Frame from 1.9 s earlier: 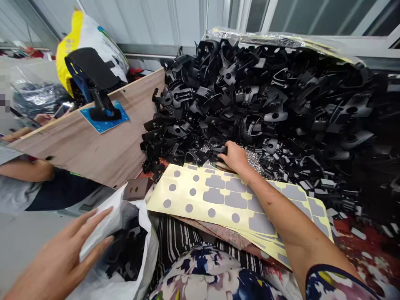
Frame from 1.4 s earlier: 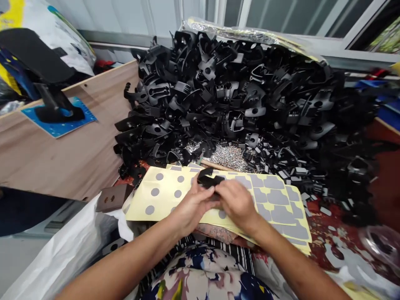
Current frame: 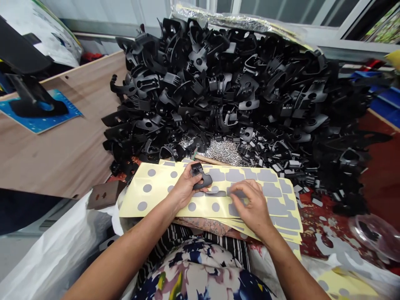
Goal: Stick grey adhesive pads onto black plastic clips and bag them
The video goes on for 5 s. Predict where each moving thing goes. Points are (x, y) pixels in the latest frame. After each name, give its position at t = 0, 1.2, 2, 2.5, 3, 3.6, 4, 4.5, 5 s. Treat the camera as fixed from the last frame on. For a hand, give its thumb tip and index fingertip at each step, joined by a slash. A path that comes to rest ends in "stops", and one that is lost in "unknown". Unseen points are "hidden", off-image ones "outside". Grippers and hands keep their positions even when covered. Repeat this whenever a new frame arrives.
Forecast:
black plastic clip: (201, 177) (207, 188) (206, 187) (163, 200) hidden hidden hidden hidden hidden
black plastic clip: hidden hidden hidden hidden (175, 146) (185, 172) (198, 169) (196, 181) (198, 182)
grey adhesive pad: (217, 193) (210, 193) (208, 197) (169, 210) hidden hidden hidden hidden hidden
grey adhesive pad: (193, 190) (193, 190) (193, 190) (193, 190) (193, 190) (196, 190) (188, 223) (202, 191) (201, 190)
left hand: (206, 174)/(200, 163) (203, 175)/(209, 172) (212, 188)/(206, 177) (167, 204)/(167, 182) (66, 241)/(67, 229) (192, 172)/(189, 159) (204, 169)/(202, 157) (192, 169)/(201, 168) (193, 170)/(202, 168)
right hand: (234, 191)/(232, 193) (220, 188)/(225, 187) (219, 192)/(222, 183) (204, 191)/(206, 188) (182, 145)/(178, 143) (209, 192)/(203, 189) (200, 219)/(193, 215) (212, 185)/(215, 182) (211, 184)/(213, 183)

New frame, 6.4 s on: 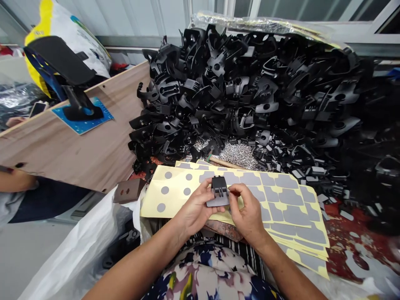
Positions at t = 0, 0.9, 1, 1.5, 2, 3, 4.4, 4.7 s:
black plastic clip: (219, 190) (69, 222) (64, 240) hidden hidden hidden hidden hidden
black plastic clip: hidden hidden hidden (194, 154) (199, 176) (208, 183) (187, 193) hidden
grey adhesive pad: (218, 201) (93, 213) hidden hidden hidden hidden hidden hidden
grey adhesive pad: (210, 178) (210, 178) (210, 178) (210, 178) (210, 178) (214, 191) (193, 208) hidden
left hand: (220, 192)/(218, 181) (78, 216)/(83, 201) (63, 239)/(67, 216) (156, 221)/(165, 214) (203, 174)/(198, 162) (201, 169)/(209, 167) (188, 201)/(189, 176) unknown
right hand: (233, 194)/(228, 192) (225, 201)/(222, 186) (225, 199)/(221, 179) (198, 152)/(196, 158) (227, 184)/(219, 176) (224, 184)/(226, 179) (211, 188)/(206, 176) (206, 152)/(203, 149)

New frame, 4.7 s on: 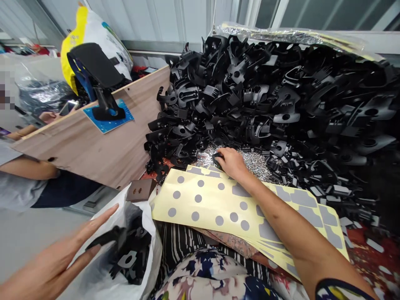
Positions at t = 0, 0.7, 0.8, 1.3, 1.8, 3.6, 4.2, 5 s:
black plastic clip: (217, 158) (230, 196) (230, 192) (228, 185) (235, 196) hidden hidden hidden
black plastic clip: hidden hidden hidden hidden hidden (232, 145) (296, 223) (288, 204)
grey adhesive pad: (241, 191) (241, 191) (245, 189) (247, 211) (234, 202) hidden hidden hidden
right hand: (219, 159)/(216, 155) (262, 196)/(258, 189) (263, 196)/(256, 190) (266, 211)/(263, 201) (247, 198)/(249, 191) (233, 148)/(232, 139) (302, 225)/(293, 205) (313, 292)/(312, 287)

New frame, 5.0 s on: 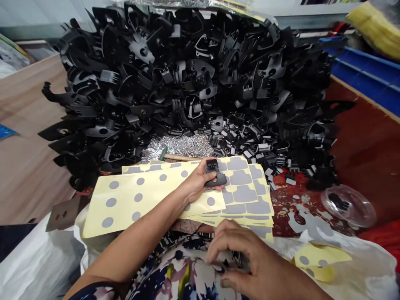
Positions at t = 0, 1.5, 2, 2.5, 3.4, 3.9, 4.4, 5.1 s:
black plastic clip: (214, 173) (210, 186) hidden hidden hidden hidden hidden hidden
black plastic clip: hidden hidden (244, 149) (224, 158) (205, 163) (207, 182) stops
grey adhesive pad: (209, 186) (209, 186) (209, 186) (209, 186) (206, 204) (214, 188) (212, 188) (210, 195)
left hand: (221, 174)/(215, 162) (220, 190)/(211, 175) unknown
right hand: (222, 242)/(216, 239) (222, 196)/(219, 189) (241, 148)/(242, 149) (232, 158)/(234, 155) (218, 212)/(213, 210) (225, 184)/(226, 180) (222, 184)/(224, 182) (220, 190)/(216, 182)

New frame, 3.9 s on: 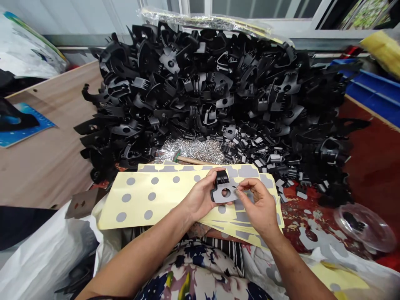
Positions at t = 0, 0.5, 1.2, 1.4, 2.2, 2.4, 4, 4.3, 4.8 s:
black plastic clip: hidden hidden hidden hidden (108, 187) (108, 189) hidden (207, 201) (209, 202)
grey adhesive pad: (225, 193) (223, 193) (222, 199) (223, 203) hidden hidden hidden hidden hidden
yellow backing sheet with grey dots: (175, 198) (175, 198) (175, 198) (175, 198) (150, 225) (154, 223) (146, 199) (154, 198) (156, 197)
left hand: (218, 171)/(224, 171) (217, 172)/(224, 172) (231, 191)/(224, 175) (229, 198)/(226, 179) (36, 249)/(44, 231) (96, 198)/(95, 186) unknown
right hand: (238, 190)/(240, 187) (235, 190)/(237, 188) (233, 195)/(231, 187) (237, 193)/(248, 174) (193, 213)/(179, 200) (194, 204)/(182, 193) (215, 179)/(211, 172) (224, 178)/(217, 179) (214, 181)/(204, 176)

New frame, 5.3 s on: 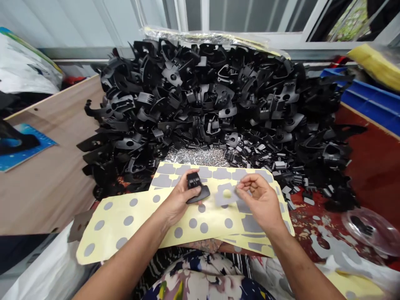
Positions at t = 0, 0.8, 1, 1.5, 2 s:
grey adhesive pad: (226, 195) (202, 201) (202, 201) (201, 201) (201, 206)
left hand: (204, 187)/(200, 173) (193, 181)/(203, 177) (192, 180)/(202, 176) (193, 181)/(202, 177) (206, 194)/(200, 181)
right hand: (235, 187)/(241, 183) (212, 194)/(217, 193) (212, 193)/(218, 191) (211, 193)/(215, 193) (209, 199)/(210, 193)

